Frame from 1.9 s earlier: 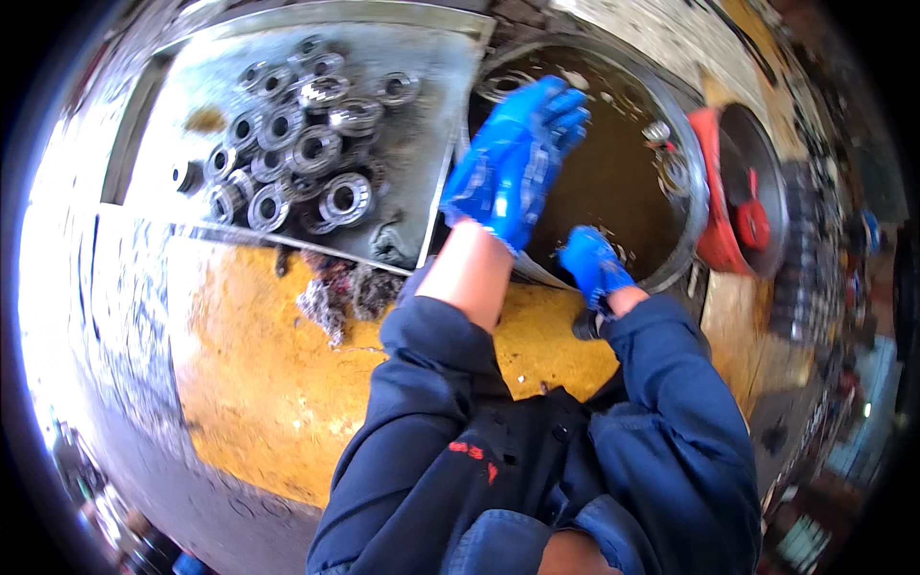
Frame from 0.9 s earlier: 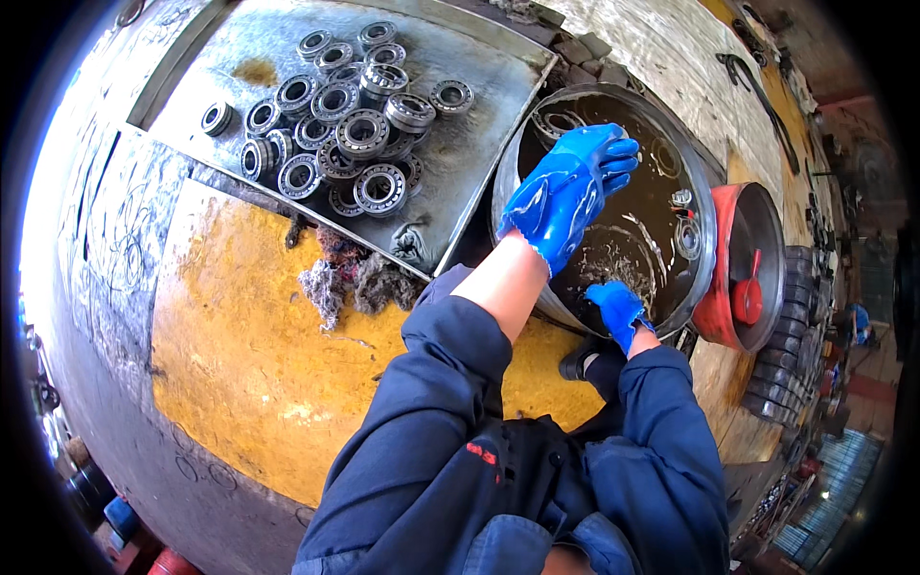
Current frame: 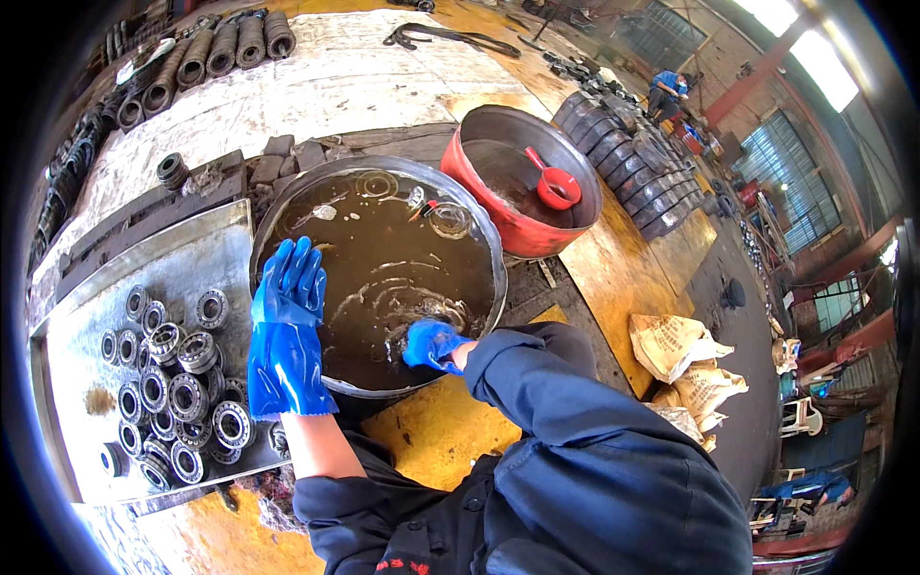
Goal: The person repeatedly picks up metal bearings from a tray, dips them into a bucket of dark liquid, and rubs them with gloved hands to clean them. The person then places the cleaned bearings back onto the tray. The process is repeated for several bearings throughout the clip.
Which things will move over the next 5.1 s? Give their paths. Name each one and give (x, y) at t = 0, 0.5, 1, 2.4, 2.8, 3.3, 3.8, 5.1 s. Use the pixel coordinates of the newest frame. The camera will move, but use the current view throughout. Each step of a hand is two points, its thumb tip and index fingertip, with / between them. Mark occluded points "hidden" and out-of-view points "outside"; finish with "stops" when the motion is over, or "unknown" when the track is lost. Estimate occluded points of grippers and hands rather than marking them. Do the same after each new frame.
right hand: (413, 356)/(410, 351) (408, 355)/(412, 349) (421, 349)/(420, 339) (425, 339)/(427, 330) (428, 343)/(431, 338) (425, 343)/(424, 338) (426, 342)/(423, 332) (432, 342)/(431, 337)

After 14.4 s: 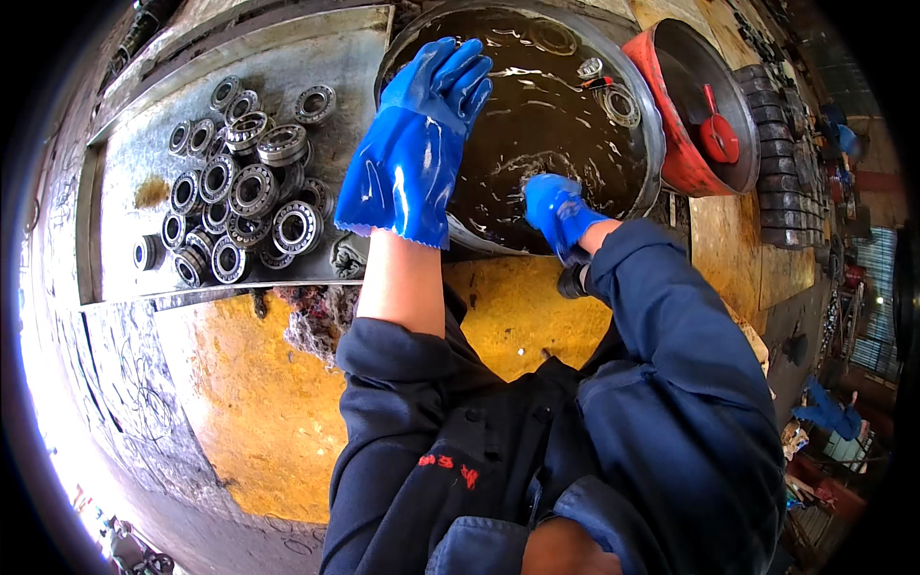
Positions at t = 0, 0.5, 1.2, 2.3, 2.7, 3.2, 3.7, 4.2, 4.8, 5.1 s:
steel roller bearing: (546, 172) (540, 177) (566, 132) (577, 137) (594, 129) (593, 129) (557, 150) (529, 154) (516, 157) (519, 150)
right hand: (532, 207)/(535, 204) (566, 176)/(577, 171) (609, 145)/(595, 133) (594, 153)/(581, 144) (608, 148)/(588, 140) (607, 149)/(585, 145) (593, 148)/(570, 157) (609, 142)/(574, 142) (583, 155)/(566, 138) (602, 138)/(579, 138)

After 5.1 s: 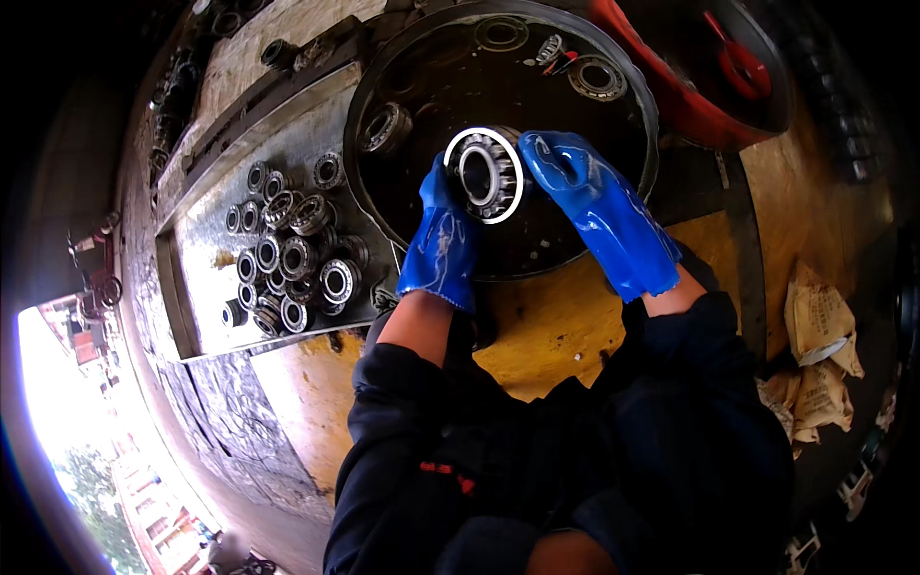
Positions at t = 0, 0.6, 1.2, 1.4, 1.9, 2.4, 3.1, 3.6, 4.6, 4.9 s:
steel roller bearing: (486, 174) (522, 160) (538, 159) (539, 158) (517, 173) (308, 217) (359, 273) stops
left hand: (439, 151)/(461, 145) (463, 140)/(482, 142) (512, 147)/(522, 142) (518, 147)/(527, 140) (492, 164)/(487, 157) (307, 244)/(298, 222) (365, 150)/(380, 135) (337, 169)/(353, 138) (339, 146)/(361, 122) (333, 152)/(353, 125)
right hand: (528, 145)/(523, 146) (555, 121)/(555, 128) (565, 122)/(570, 133) (568, 120)/(572, 135) (548, 134)/(542, 150) (545, 142)/(547, 155) (559, 200)/(582, 181) (567, 208)/(571, 206) (549, 222)/(548, 223) (542, 222)/(541, 224)

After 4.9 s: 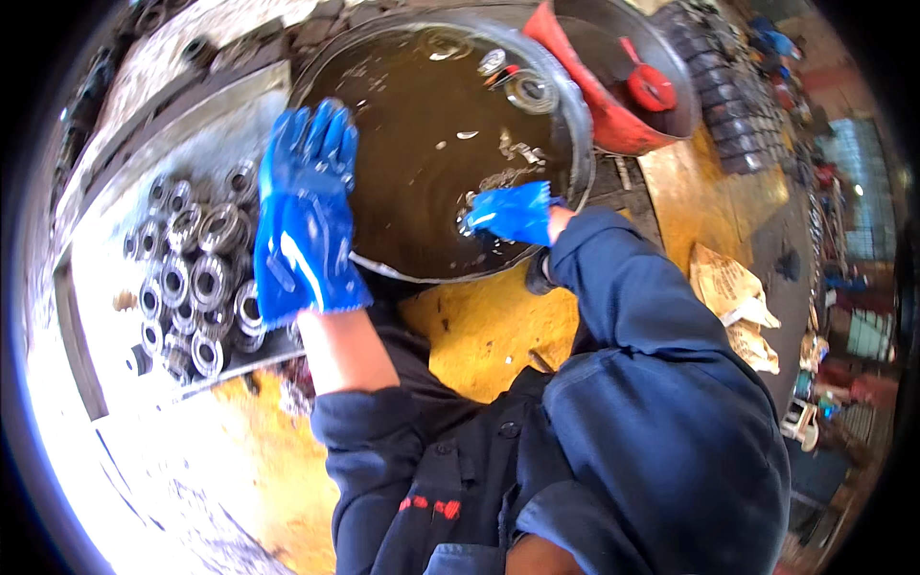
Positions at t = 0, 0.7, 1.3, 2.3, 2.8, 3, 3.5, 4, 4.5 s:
steel roller bearing: (471, 218) hidden hidden hidden hidden (493, 200) (457, 218) (468, 203) (472, 196)
left hand: (283, 140)/(307, 113) (299, 127)/(315, 98) (291, 125)/(314, 96) (309, 123)/(333, 96) (299, 109)/(328, 85) (331, 92)/(361, 84) (465, 208)/(421, 185) (444, 219)/(413, 201) (443, 217)/(418, 197)
right hand: (476, 227)/(473, 229) (473, 230)/(482, 204) (476, 222)/(482, 199) (498, 219)/(500, 200) (508, 219)/(502, 208) (500, 225)/(496, 214) (475, 221)/(475, 208) (477, 206)/(474, 198) (485, 201)/(489, 201)

